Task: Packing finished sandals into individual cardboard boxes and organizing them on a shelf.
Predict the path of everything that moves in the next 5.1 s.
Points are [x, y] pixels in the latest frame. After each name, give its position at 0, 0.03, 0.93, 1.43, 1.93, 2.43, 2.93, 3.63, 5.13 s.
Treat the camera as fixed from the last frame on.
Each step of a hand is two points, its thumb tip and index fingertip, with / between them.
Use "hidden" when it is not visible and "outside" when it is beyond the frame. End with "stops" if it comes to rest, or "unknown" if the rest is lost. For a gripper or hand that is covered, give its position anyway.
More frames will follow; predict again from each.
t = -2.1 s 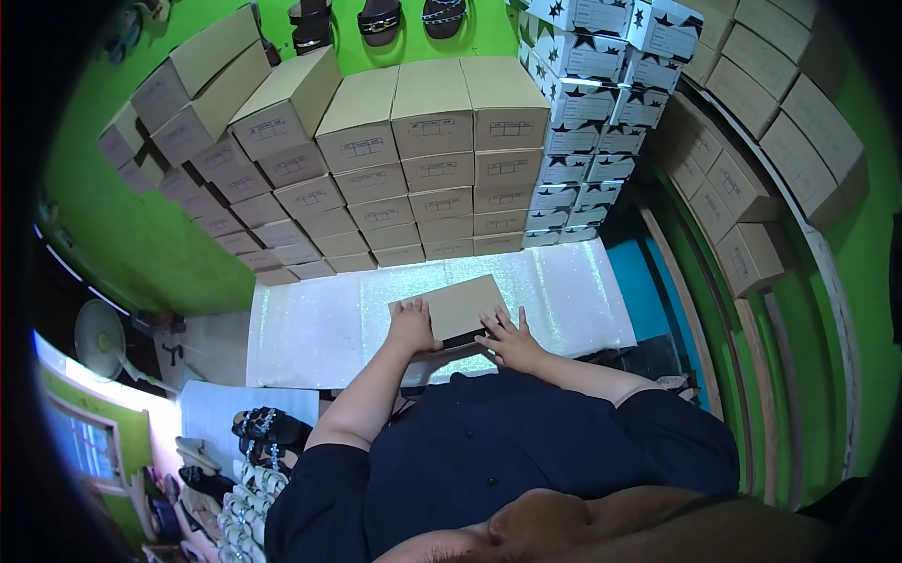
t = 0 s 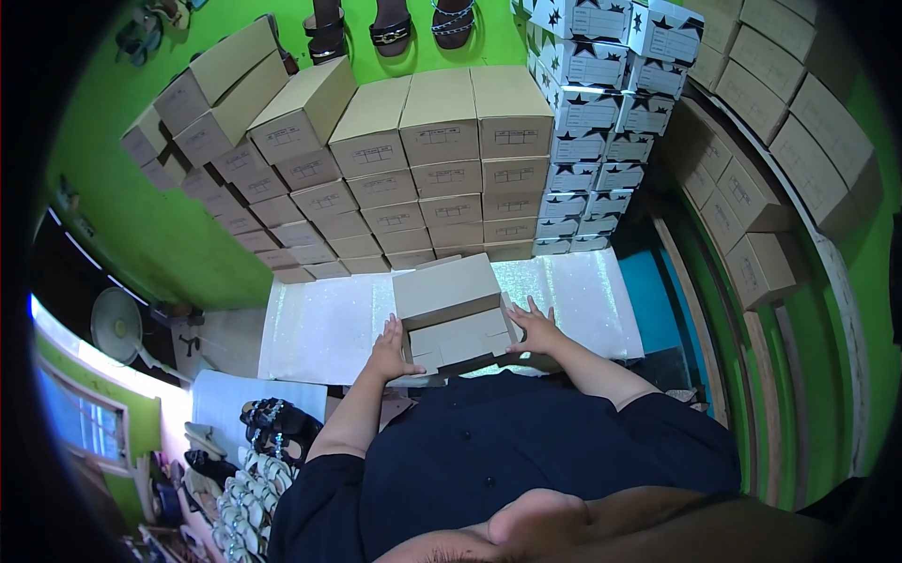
black sandals with jeweled straps: [280, 418] [280, 418] [280, 418] [280, 418] [267, 413] [267, 395] [343, 326] [454, 331] [455, 335]
left hand: [423, 372]/[398, 318] [423, 372]/[397, 318] [391, 369]/[367, 342] [265, 402]/[242, 392] unknown
right hand: [508, 347]/[508, 311] [508, 349]/[508, 311] [498, 337]/[502, 297] [348, 409]/[343, 373] [299, 437]/[295, 386] [310, 422]/[303, 370] [399, 359]/[393, 305] [499, 341]/[464, 294] [473, 349]/[474, 341]

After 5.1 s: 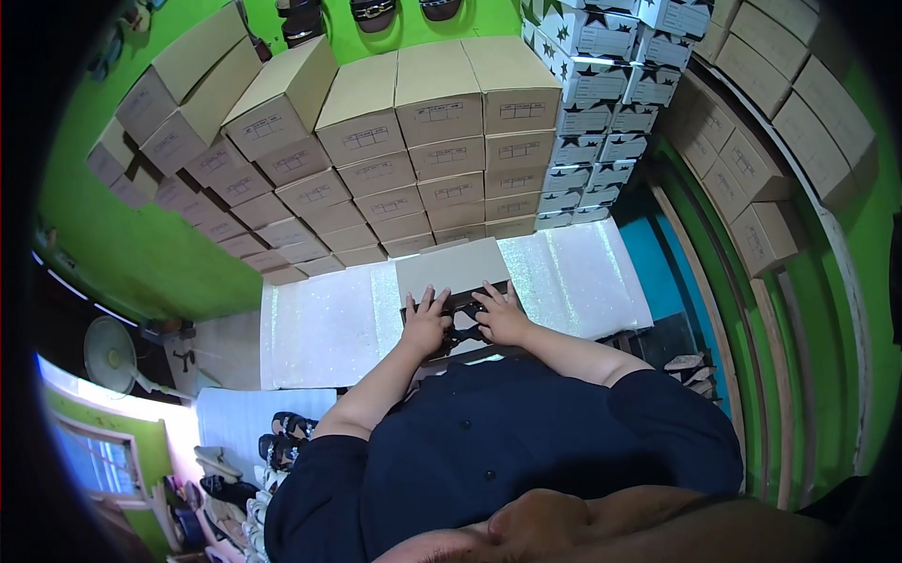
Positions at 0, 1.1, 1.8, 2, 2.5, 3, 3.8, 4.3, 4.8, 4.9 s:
brown cardboard shoebox: [457, 296] [457, 296] [457, 309] [456, 308] [455, 307] [456, 307] [470, 320] [463, 322] [454, 325] [451, 323]
left hand: [445, 328]/[445, 330] [442, 338]/[442, 328] [426, 369]/[405, 325] [428, 369]/[409, 328] [426, 359]/[410, 325] [425, 360]/[409, 325] [445, 353]/[431, 309] [456, 358]/[449, 321] unknown
right hand: [483, 333]/[483, 324] [489, 329]/[482, 317] [510, 336]/[509, 296] [509, 343]/[510, 297] [505, 327]/[508, 291] [508, 255]/[490, 264] [517, 288]/[503, 285] [517, 293]/[503, 291] [510, 297]/[502, 288] [510, 293]/[502, 286]

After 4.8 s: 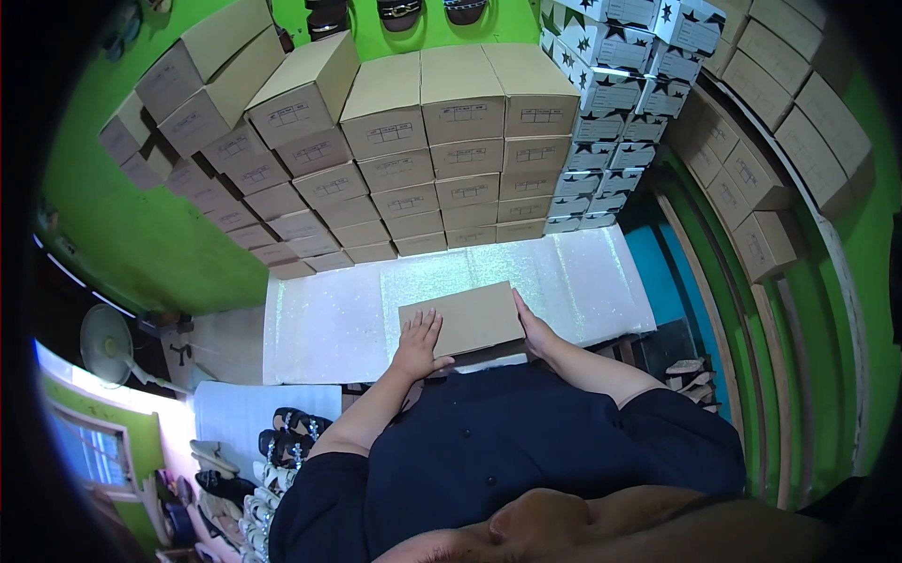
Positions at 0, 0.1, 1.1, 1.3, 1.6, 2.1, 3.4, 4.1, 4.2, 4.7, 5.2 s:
brown cardboard shoebox: [464, 324] [461, 322] [423, 316] [432, 315] [486, 305] [646, 290] [769, 222] stops
right hand: [520, 297]/[511, 289] [520, 293]/[511, 287] [468, 345]/[450, 290] [475, 346]/[466, 291] [535, 345]/[542, 286] [672, 363]/[721, 319] [755, 247]/[791, 233] [747, 243]/[793, 249] [749, 243]/[793, 249] unknown

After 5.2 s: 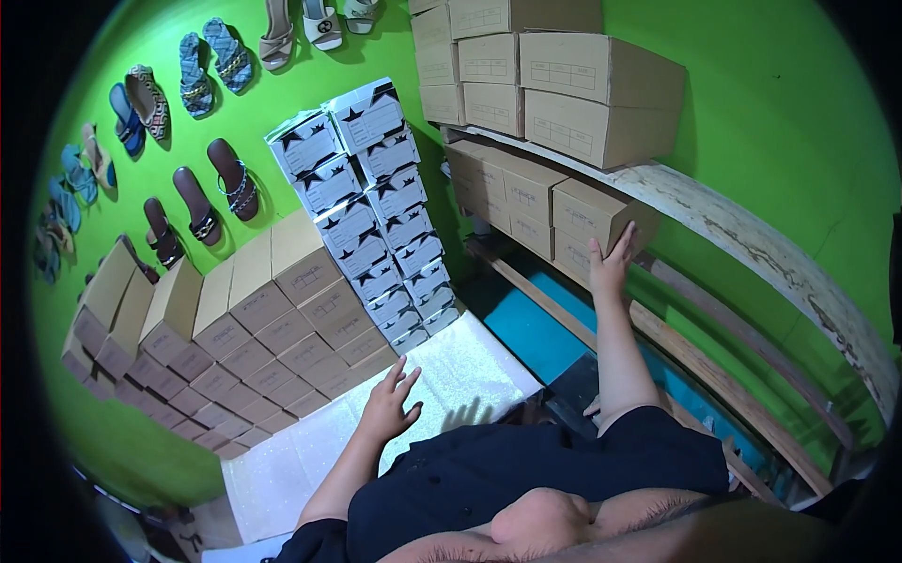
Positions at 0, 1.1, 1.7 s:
left hand: [420, 408]/[419, 372] [393, 435]/[383, 400] [394, 440]/[383, 407]
right hand: [588, 242]/[631, 223] [528, 261]/[519, 238] [518, 252]/[508, 230]

